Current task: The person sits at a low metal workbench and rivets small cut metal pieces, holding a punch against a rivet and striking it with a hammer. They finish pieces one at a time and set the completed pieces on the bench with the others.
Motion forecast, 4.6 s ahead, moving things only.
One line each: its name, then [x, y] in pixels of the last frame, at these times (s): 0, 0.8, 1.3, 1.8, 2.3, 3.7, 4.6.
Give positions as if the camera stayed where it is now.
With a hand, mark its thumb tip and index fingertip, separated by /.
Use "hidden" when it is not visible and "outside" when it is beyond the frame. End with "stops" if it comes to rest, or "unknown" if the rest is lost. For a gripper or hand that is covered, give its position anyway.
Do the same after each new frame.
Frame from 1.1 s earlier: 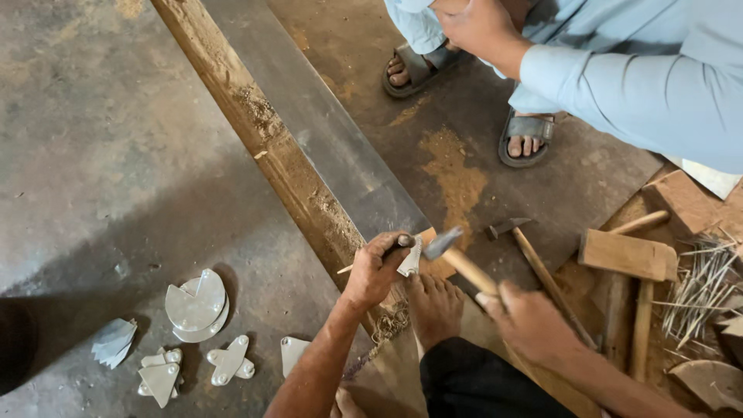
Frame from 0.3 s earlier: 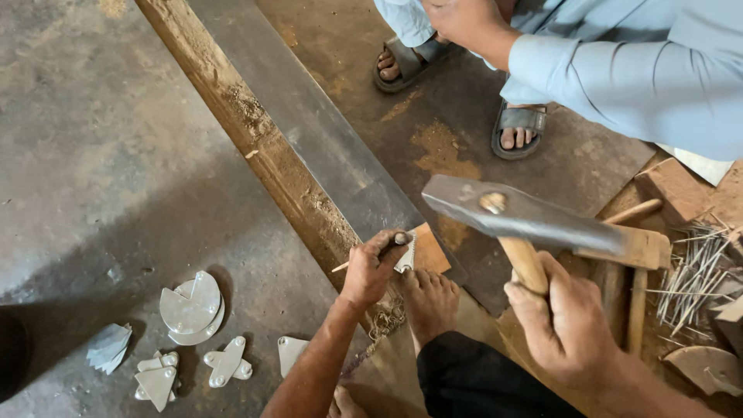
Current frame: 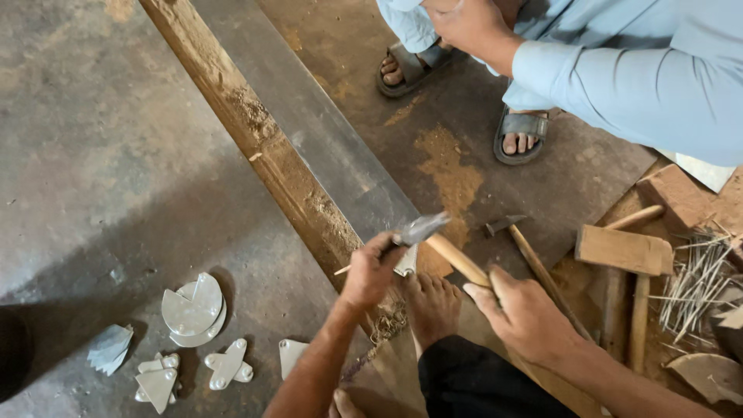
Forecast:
wooden-handled hammer: [453, 255] [522, 256] [507, 283] [503, 301] [500, 319] stops
steel punch: [394, 243] [401, 242] [407, 252] [395, 238] hidden [411, 279] [410, 222]
triangular metal piece: [406, 261] [406, 261] [406, 261] [406, 248] hidden outside hidden
triangular metal piece: [290, 355] [290, 355] [290, 355] [290, 355] [290, 355] [385, 287] [394, 248]
left hand: [403, 250]/[404, 244] [405, 249]/[405, 239] [409, 259]/[409, 244] [402, 249]/[397, 252] outside [396, 309]/[367, 264] [387, 259]/[378, 233]
right hand: [474, 294]/[485, 289] [504, 287]/[501, 274] [494, 303]/[498, 299] [420, 281]/[428, 276] [435, 259]/[443, 253] [402, 285]/[401, 276] [391, 236]/[397, 227]

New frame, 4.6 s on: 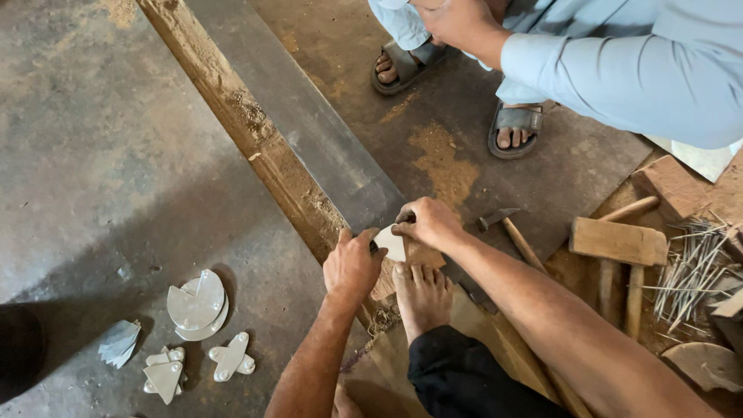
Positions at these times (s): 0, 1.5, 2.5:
wooden-handled hammer: [493, 313] [521, 279] [431, 245]
steel punch: [406, 217] [395, 224] [396, 238]
left hand: [384, 254]/[375, 228] [398, 231]/[397, 218] [401, 233]/[401, 229]
right hand: [388, 231]/[394, 222] [535, 309]/[550, 306] [463, 268]/[479, 270]

